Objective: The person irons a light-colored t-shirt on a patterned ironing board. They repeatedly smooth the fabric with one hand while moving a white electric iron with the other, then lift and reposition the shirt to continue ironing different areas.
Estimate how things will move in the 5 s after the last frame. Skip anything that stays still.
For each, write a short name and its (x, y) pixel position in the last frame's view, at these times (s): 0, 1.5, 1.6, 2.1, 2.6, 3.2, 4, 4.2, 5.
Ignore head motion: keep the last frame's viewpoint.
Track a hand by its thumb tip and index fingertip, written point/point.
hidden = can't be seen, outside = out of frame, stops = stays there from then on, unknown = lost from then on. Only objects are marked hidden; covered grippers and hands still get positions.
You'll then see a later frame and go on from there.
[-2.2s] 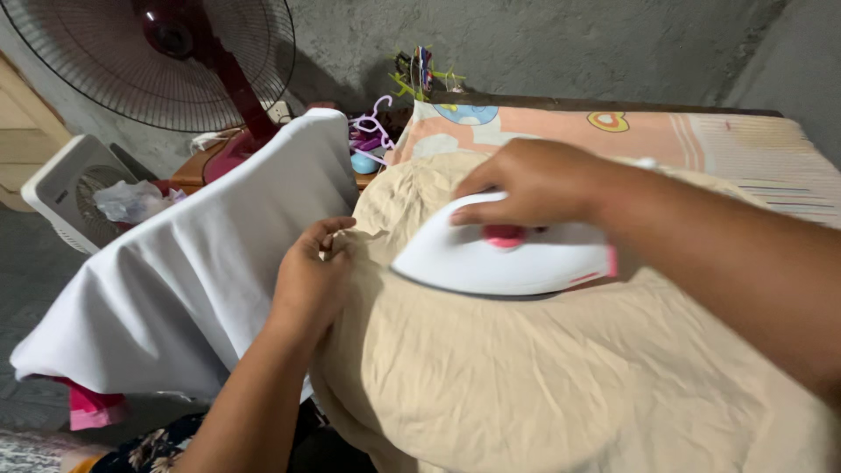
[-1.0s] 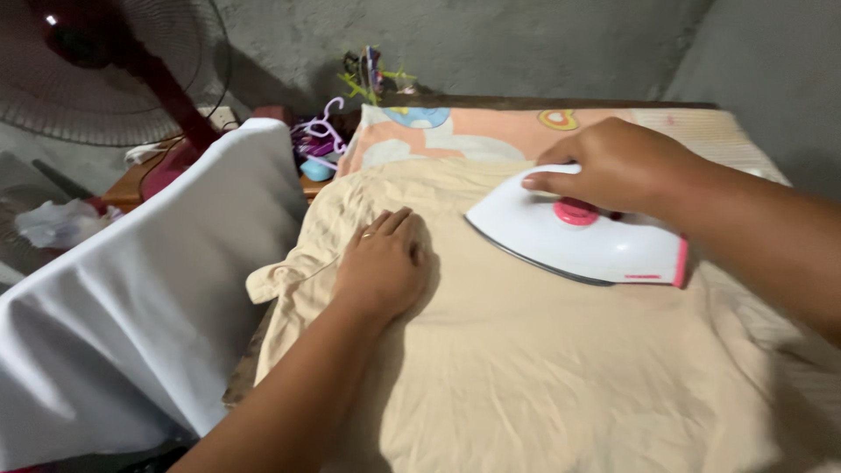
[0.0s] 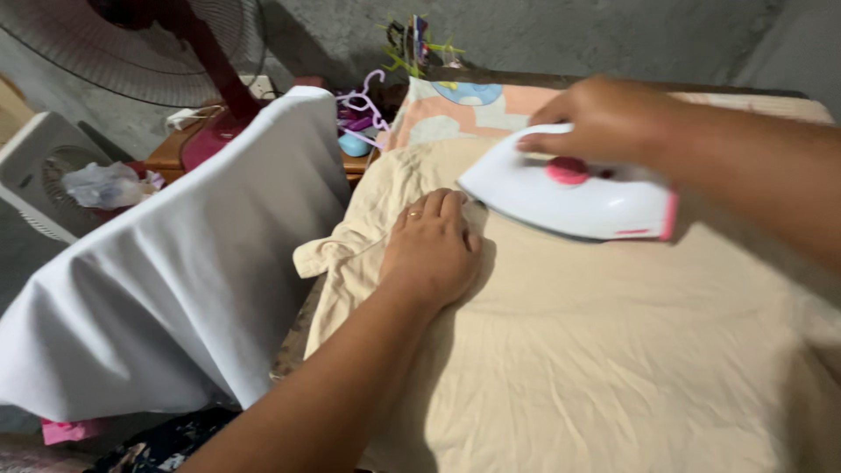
white and pink electric iron: (569, 191) outside outside outside outside (786, 202) (653, 202) (705, 222) (540, 180)
cream t-shirt: (552, 315) (552, 315) (552, 315) (568, 310) stops
left hand: (472, 234)/(458, 200) (488, 234)/(486, 200) (543, 232)/(541, 219) outside (657, 264)/(653, 231) (577, 236)/(561, 192) (446, 222)/(434, 183) (436, 221)/(427, 182) (446, 241)/(444, 225)
right hand: (532, 149)/(537, 140) outside outside outside outside (751, 143)/(773, 134) (607, 166)/(609, 148) (667, 192)/(666, 172) (494, 128)/(515, 119)

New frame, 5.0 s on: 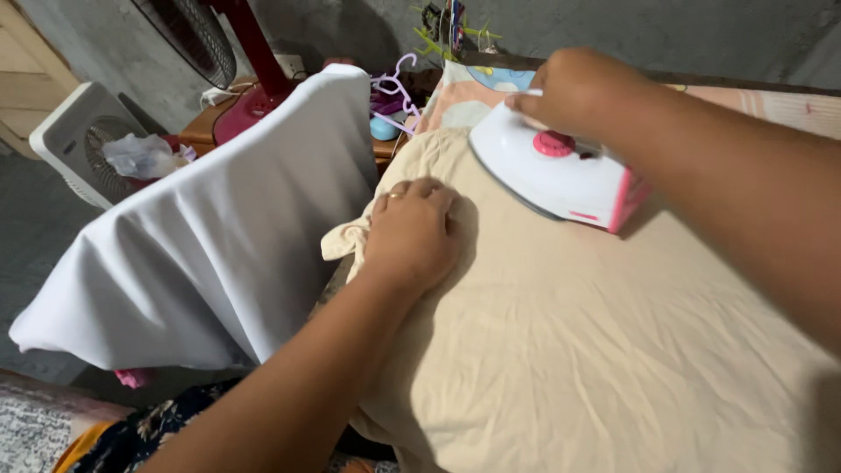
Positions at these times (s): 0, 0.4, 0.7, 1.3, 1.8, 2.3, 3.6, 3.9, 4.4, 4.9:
white and pink electric iron: (553, 166) (544, 165) (559, 185) (714, 226) (718, 268) (569, 234) (747, 236) (656, 231) (517, 174) (642, 260)
cream t-shirt: (565, 309) (565, 309) (565, 309) (565, 309) (577, 310) (568, 321) (565, 316) (570, 319) (544, 318) (572, 325)
left hand: (452, 220)/(453, 205) (460, 225)/(464, 212) (449, 222)/(457, 210) (444, 218)/(454, 207) (377, 224)/(378, 206) (352, 224)/(345, 192) (348, 229)/(350, 210) (340, 226)/(344, 212) (329, 233)/(340, 220) (406, 133)/(417, 126)
right hand: (510, 108)/(533, 102) (505, 105)/(533, 100) (520, 133)/(531, 121) (670, 201)/(663, 188) (690, 239)/(685, 230) (517, 178)/(548, 161) (710, 170)/(733, 180) (613, 182)/(632, 164) (478, 105)/(519, 119) (587, 192)/(614, 190)

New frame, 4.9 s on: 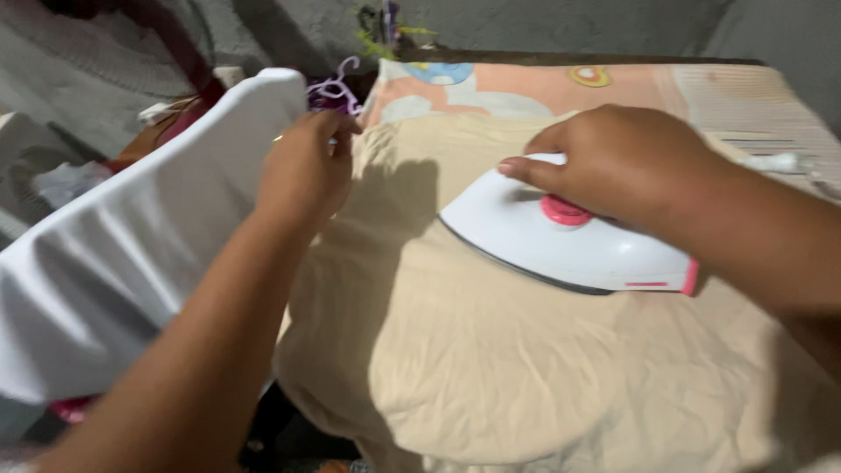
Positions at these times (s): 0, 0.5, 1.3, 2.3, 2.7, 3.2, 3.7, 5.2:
white and pink electric iron: (565, 230) (524, 219) (653, 166) (823, 179) outside (835, 211) (828, 205) (771, 171)
cream t-shirt: (526, 302) (538, 290) stops
left hand: (339, 143)/(349, 136) (382, 162)/(393, 137) (388, 166)/(392, 145) (386, 166)/(392, 143) (535, 188)/(545, 166) (626, 205)/(617, 168) (617, 204)/(608, 168) (520, 225)/(505, 182)
right hand: (506, 175)/(534, 170) (483, 152)/(517, 156) (620, 118)/(634, 111) (789, 116)/(827, 117) (828, 121)/outside (802, 125)/outside (804, 115)/outside (741, 115)/(754, 108)

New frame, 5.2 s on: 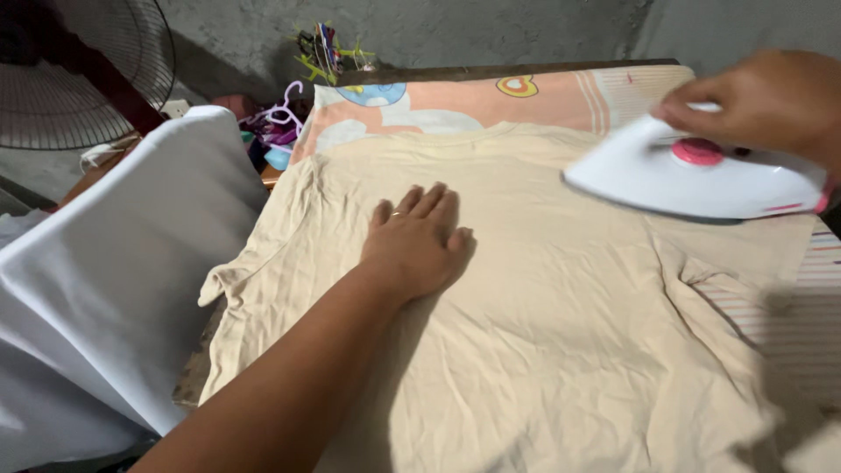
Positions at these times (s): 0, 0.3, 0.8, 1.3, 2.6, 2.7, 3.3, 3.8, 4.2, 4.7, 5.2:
white and pink electric iron: (696, 169) (662, 178) (553, 179) (410, 201) (599, 205) (600, 212) (470, 198) (439, 200) (549, 209) (420, 204) (681, 176)
left hand: (463, 235)/(449, 193) (415, 236)/(395, 195) (353, 236)/(344, 207) (295, 225)/(288, 186) (385, 251)/(380, 210) (385, 251)/(380, 210) (370, 253)/(357, 226) (337, 211)/(337, 200) (332, 158)/(325, 147) (326, 150)/(317, 146) (355, 136)/(368, 117)
right hand: (664, 118)/(678, 110) (623, 126)/(636, 125) (523, 128)/(535, 133) (355, 131)/(405, 157) (564, 155)/(581, 160) (565, 158)/(579, 161) (425, 129)/(462, 145) (389, 128)/(441, 156) (511, 130)/(549, 161) (367, 139)/(412, 160) (650, 113)/(671, 118)

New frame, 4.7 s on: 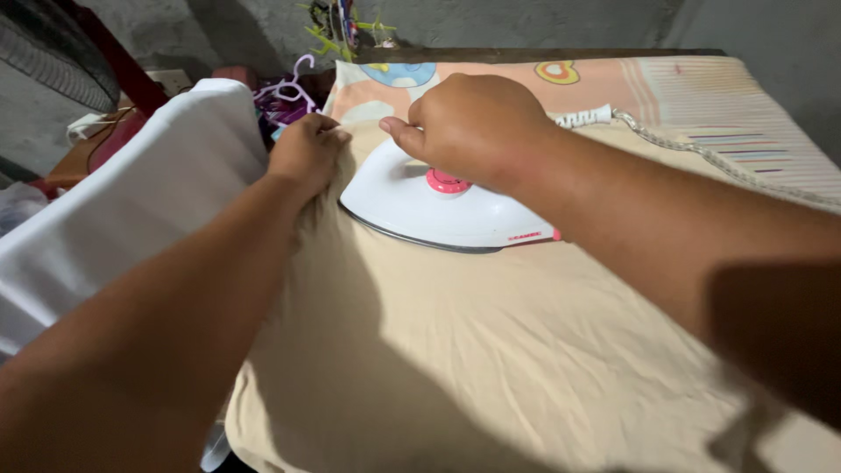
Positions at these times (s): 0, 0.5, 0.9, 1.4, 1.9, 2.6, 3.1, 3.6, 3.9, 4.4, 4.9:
white and pink electric iron: (447, 198) (731, 175) (782, 190) (705, 149) (797, 165) (838, 171) outside (825, 158) (815, 180) (801, 197) (823, 168)
cream t-shirt: (506, 296) (521, 280) (559, 275) (559, 275) (559, 275) (559, 275) (529, 290) (527, 285) (520, 287) (521, 285) (510, 284)
left hand: (343, 136)/(334, 132) (375, 122)/(389, 101) (599, 124)/(596, 115) (592, 112)/(589, 98) (645, 177)/(640, 150) (711, 279)/(766, 255) (782, 285)/(749, 268) (794, 308)/(757, 273) (783, 302)/(758, 273) (779, 299)/(763, 274) (769, 300)/(750, 270)
right hand: (393, 127)/(439, 150) (702, 104)/(723, 110) (769, 111)/(785, 117) (696, 51)/(733, 97) (795, 70)/(820, 117) (838, 79)/outside (837, 106)/outside (829, 98)/(828, 104) (837, 129)/outside (815, 147)/(819, 159) (802, 67)/outside

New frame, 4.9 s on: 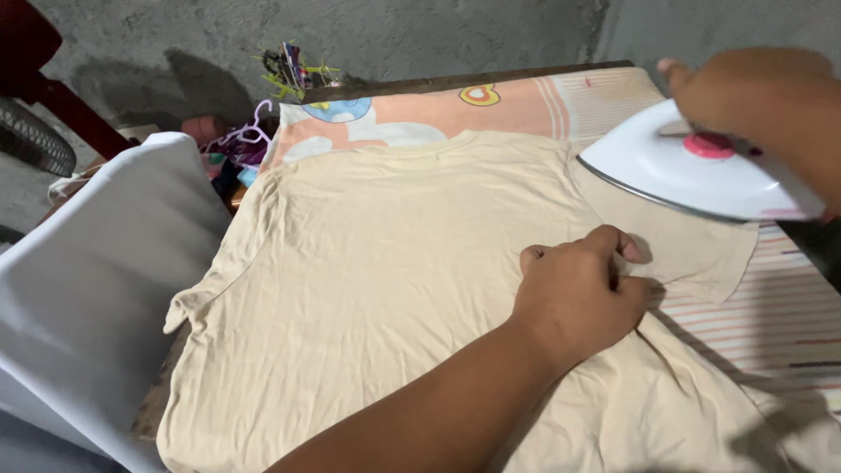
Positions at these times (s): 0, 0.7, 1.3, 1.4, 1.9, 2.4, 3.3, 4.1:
white and pink electric iron: (703, 164) (737, 180) (570, 203) (583, 185) (522, 197) (345, 212) (470, 224) (407, 232)
cream t-shirt: (440, 296) (437, 306) (437, 306) (437, 306) (437, 306) (437, 306) (437, 306) (428, 315)
left hand: (645, 288)/(633, 262) (609, 270)/(601, 240) (437, 251)/(432, 212) (403, 253)/(396, 214) (284, 236)/(278, 204) (251, 231)/(258, 206) (216, 315)/(180, 264) (167, 303)/(158, 305)
right hand: (671, 78)/(720, 135) (688, 116)/(743, 145) (509, 169)/(548, 154) (531, 131)/(575, 135) (466, 161)/(511, 150) (278, 172)/(344, 168) (408, 184)/(469, 191) (335, 201)/(392, 190)

